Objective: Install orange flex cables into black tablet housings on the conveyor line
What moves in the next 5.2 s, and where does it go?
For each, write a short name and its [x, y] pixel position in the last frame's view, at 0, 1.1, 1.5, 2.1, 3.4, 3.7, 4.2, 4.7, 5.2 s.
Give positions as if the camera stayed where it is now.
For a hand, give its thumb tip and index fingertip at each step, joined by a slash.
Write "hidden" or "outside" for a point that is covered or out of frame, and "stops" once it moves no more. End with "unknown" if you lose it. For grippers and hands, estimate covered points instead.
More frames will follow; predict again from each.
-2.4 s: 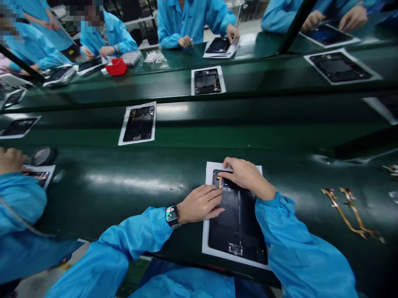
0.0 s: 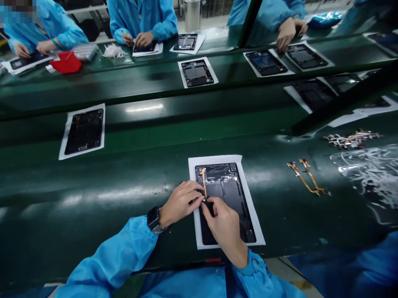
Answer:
orange flex cable: [205, 185] [206, 185] [205, 187] [202, 187] [204, 187] [202, 187] [195, 188] stops
thin brown pry stick: [207, 201] hidden hidden [242, 223] [220, 191] [210, 200] [202, 200] [203, 202] [199, 203]
left hand: [203, 198]/[204, 200] [200, 200]/[203, 200] [201, 205]/[205, 199] [204, 212]/[208, 200] [198, 209]/[208, 195] [198, 209]/[204, 190] [197, 210]/[200, 192] stops
right hand: [206, 204]/[207, 202] [390, 187]/[384, 188] [366, 200]/[357, 200] [242, 215]/[244, 220] [226, 196]/[225, 189] [216, 206]/[209, 200] [207, 205]/[201, 200] [207, 205]/[203, 201] [201, 206]/[198, 204]

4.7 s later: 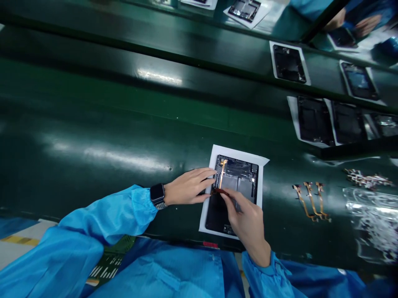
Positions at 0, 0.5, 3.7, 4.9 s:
black tablet housing on white sheet: [315, 121] [315, 121] [250, 129] [223, 198]
orange flex cable: [221, 176] [221, 176] [154, 77] [154, 77]
orange flex cable: [303, 204] [303, 204] [330, 189] [272, 225]
left hand: [211, 195]/[217, 182] [210, 195]/[216, 181] [249, 149]/[255, 150] [235, 159]/[226, 158]
right hand: [225, 195]/[221, 191] [218, 194]/[213, 191] [340, 195]/[330, 189] [303, 235]/[294, 231]

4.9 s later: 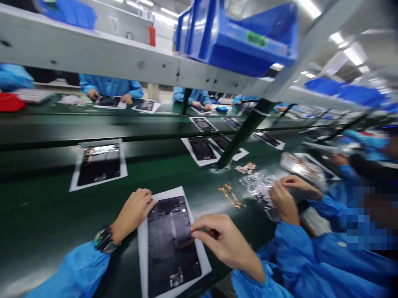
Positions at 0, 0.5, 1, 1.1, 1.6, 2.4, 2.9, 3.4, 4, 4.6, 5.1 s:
orange flex cable: [185, 243] [161, 219] [157, 215] [158, 215] [158, 219] [158, 220] [157, 223] stops
thin brown pry stick: hidden hidden hidden hidden hidden hidden hidden hidden hidden [169, 237] [160, 237]
left hand: [158, 202]/[155, 203] [148, 244]/[154, 234] [151, 233]/[154, 231] [151, 234]/[154, 232] [150, 237]/[155, 230] [151, 242]/[157, 236] [152, 242]/[158, 238] [155, 242]/[158, 238] [152, 249]/[157, 234] [154, 261]/[156, 240] [150, 262]/[155, 244]
right hand: [194, 236]/[190, 236] [159, 207]/[158, 211] [153, 207]/[154, 205] [154, 207]/[156, 203] [155, 210]/[155, 203] [156, 209]/[157, 200] [155, 208]/[157, 200] [156, 208]/[158, 200] [171, 209]/[166, 210] [169, 227]/[171, 229] [163, 240]/[160, 239]

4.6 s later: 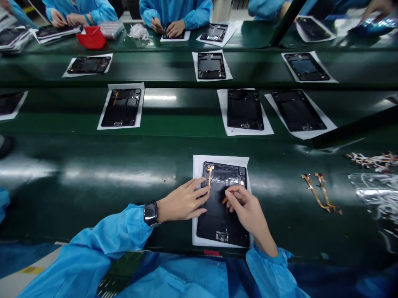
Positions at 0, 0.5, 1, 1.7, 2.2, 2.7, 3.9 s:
black tablet housing on white sheet: [244, 109] [244, 109] [244, 109] [244, 109] [244, 109] [244, 109] [148, 108]
orange flex cable: [210, 179] [199, 180] [161, 173] [142, 171] [148, 177] [158, 182] [84, 93]
orange flex cable: hidden hidden hidden hidden hidden [287, 199] [307, 182]
thin brown pry stick: [225, 200] [216, 197] [204, 195] [206, 197] [208, 196] [211, 193] hidden
left hand: [207, 212]/[210, 196] [203, 211]/[209, 199] [198, 215]/[204, 203] [198, 215]/[204, 204] [198, 215]/[203, 204] [198, 214]/[204, 202] [155, 71]/[148, 71]
right hand: [227, 192]/[227, 194] [220, 201]/[216, 198] [208, 199]/[204, 196] [208, 202]/[205, 198] [208, 198]/[207, 198] [215, 195]/[213, 192] [296, 176]/[290, 176]

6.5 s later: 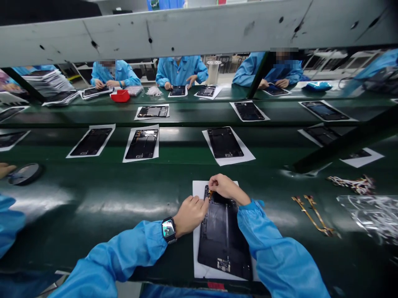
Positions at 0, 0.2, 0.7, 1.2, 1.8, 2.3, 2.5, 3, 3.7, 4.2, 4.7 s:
orange flex cable: [210, 196] [210, 197] [210, 201] [211, 202] [211, 203] [210, 204] [211, 205] [210, 201] [212, 207] [215, 206] [216, 207]
thin brown pry stick: hidden hidden hidden hidden hidden hidden hidden hidden [217, 217] [206, 217] [207, 218]
left hand: [205, 206]/[208, 200] [205, 208]/[209, 203] [206, 216]/[210, 209] [208, 216]/[211, 213] [209, 218]/[212, 216] [210, 219]/[212, 217] [209, 220]/[212, 217] [210, 224]/[213, 214] [205, 237]/[211, 224] stops
right hand: [212, 188]/[210, 189] [210, 190]/[210, 187] [210, 193]/[210, 184] [211, 191]/[213, 185] [212, 191]/[214, 185] [212, 191]/[215, 184] [212, 190]/[214, 184] [221, 188]/[217, 187] [220, 218]/[216, 217] [209, 219]/[208, 222] [211, 222]/[208, 219]

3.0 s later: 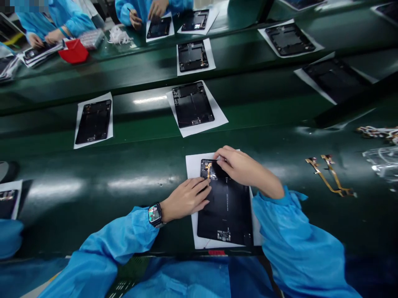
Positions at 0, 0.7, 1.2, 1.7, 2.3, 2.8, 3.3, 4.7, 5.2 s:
black tablet housing on white sheet: [225, 203] [225, 203] [225, 203] [225, 203] [225, 203] [225, 203] [221, 200] [191, 111] [191, 111]
black tablet housing on white sheet: [193, 104] [193, 104] [193, 104] [193, 104] [193, 104] [193, 104] [193, 104] hidden [138, 118]
orange flex cable: [208, 175] [212, 179] [217, 179] [218, 179] [218, 178] [217, 177] [182, 104] stops
orange flex cable: [323, 179] [323, 179] [323, 179] [323, 179] [323, 179] [323, 179] [323, 179] [290, 176] [294, 176]
thin brown pry stick: hidden [215, 194] [203, 195] [203, 197] [206, 196] [202, 195] hidden hidden hidden
left hand: [208, 201]/[210, 191] [203, 215]/[209, 202] [202, 216]/[208, 204] [202, 216]/[208, 203] [202, 216]/[207, 203] [203, 217]/[207, 203] [214, 160]/[212, 151] unknown
right hand: [218, 162]/[214, 161] [219, 196]/[214, 195] [206, 198]/[205, 200] [208, 201]/[204, 198] [207, 198]/[205, 197] [205, 198]/[203, 197] [262, 163]/[260, 167] [299, 162]/[300, 165] unknown

